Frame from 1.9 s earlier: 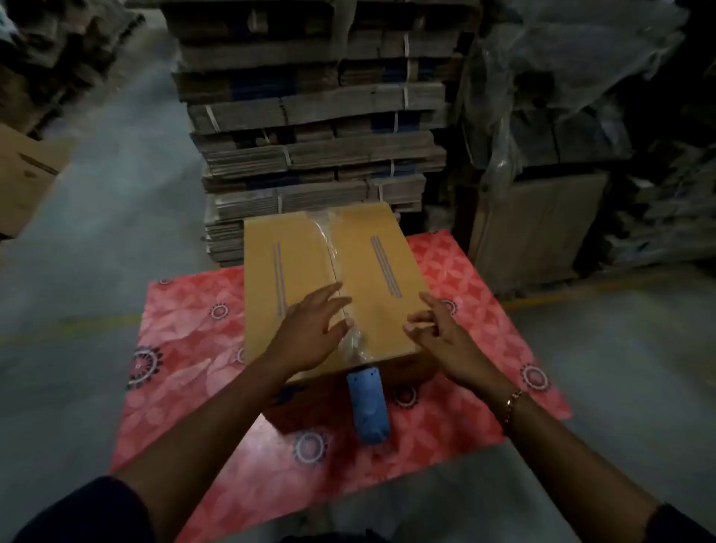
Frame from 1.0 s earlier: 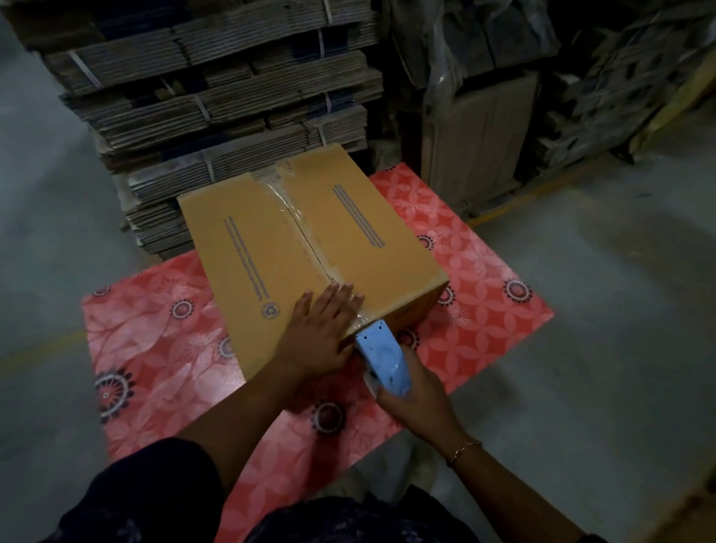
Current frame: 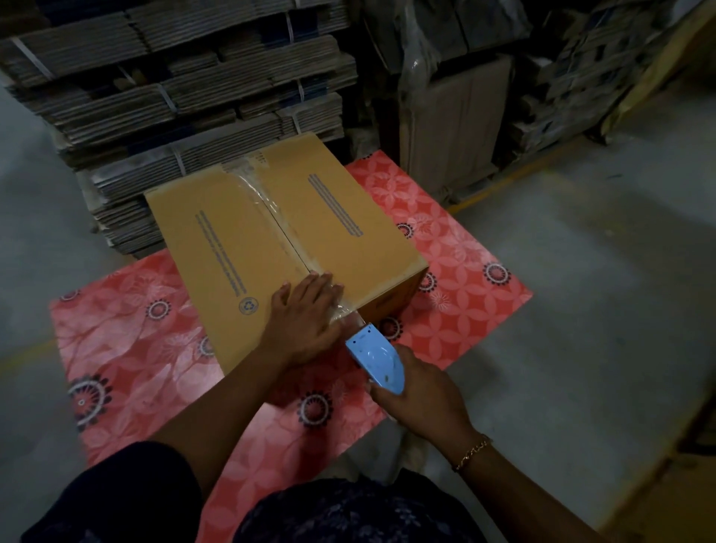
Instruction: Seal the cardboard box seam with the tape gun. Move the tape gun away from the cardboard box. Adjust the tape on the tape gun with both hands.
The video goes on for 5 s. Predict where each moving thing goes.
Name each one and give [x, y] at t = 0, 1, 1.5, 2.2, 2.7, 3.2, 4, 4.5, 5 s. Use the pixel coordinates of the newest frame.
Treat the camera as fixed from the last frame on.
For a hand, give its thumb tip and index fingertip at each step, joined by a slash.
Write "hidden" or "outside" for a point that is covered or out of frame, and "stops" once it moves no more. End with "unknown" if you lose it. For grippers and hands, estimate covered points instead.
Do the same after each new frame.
blue tape gun with clear tape roll: [377, 359] [410, 395] [432, 386] [447, 354] [483, 346] [470, 320] [413, 223] [431, 201] [432, 210]
left hand: [346, 317]/[338, 282] [337, 336]/[332, 290] [357, 316]/[333, 292] [343, 324]/[334, 287] [357, 321]/[329, 290] [384, 339]/[344, 272] [372, 221]/[414, 228] [387, 207]/[424, 208] [382, 217]/[425, 216]
right hand: [371, 386]/[386, 349] [399, 404]/[410, 396] [419, 395]/[430, 388] [435, 367]/[432, 347] [465, 359]/[464, 342] [450, 330]/[446, 317] [464, 204]/[453, 199] [450, 267]/[442, 233] [453, 251]/[442, 241]

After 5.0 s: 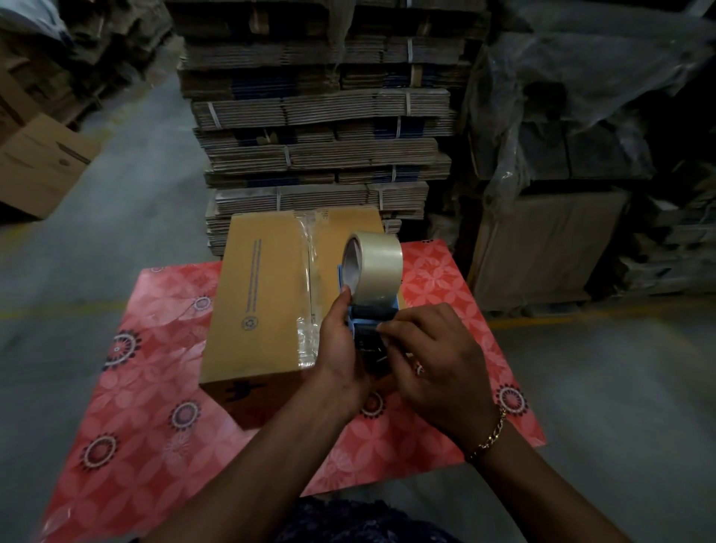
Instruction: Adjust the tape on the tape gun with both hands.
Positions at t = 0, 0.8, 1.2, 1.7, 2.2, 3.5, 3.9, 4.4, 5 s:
blue tape gun with clear tape roll: [371, 291] [380, 291] [382, 292] [378, 288] [371, 274] [373, 272] [373, 271] [372, 274] [368, 273]
left hand: [352, 286]/[396, 300] [357, 280]/[404, 300] [359, 280]/[408, 303] [385, 327]/[411, 316] [373, 307]/[398, 288] [379, 320]/[394, 297] [368, 322]/[387, 314] [369, 322]/[395, 300] [369, 326]/[375, 309]
right hand: [390, 336]/[385, 324] [413, 362]/[398, 349] [417, 373]/[400, 359] [419, 363]/[402, 349] [414, 354]/[418, 314] [404, 321]/[403, 331] [391, 324]/[404, 334] [387, 331]/[403, 336] [385, 332]/[391, 328]

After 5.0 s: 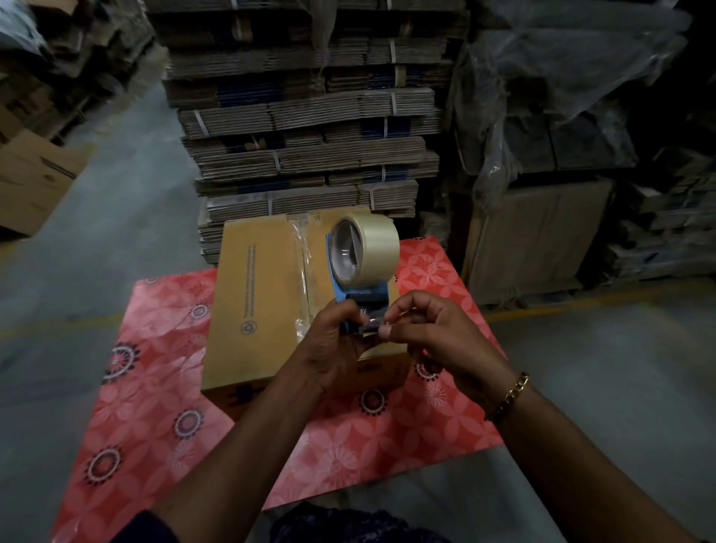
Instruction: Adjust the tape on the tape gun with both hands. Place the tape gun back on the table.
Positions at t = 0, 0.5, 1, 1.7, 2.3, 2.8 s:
blue tape gun with clear tape roll: [364, 271] [353, 268] [364, 275] [368, 279] [441, 363] [453, 313]
left hand: [367, 323]/[372, 306] [366, 321]/[378, 305] [380, 328]/[394, 321] [375, 330]/[398, 317] [406, 352]/[413, 352] [397, 312]/[387, 297]
right hand: [383, 327]/[389, 323] [388, 338]/[379, 339] [382, 329]/[376, 341] [408, 358]/[393, 367] [450, 356]/[439, 355] [458, 320]/[458, 328]

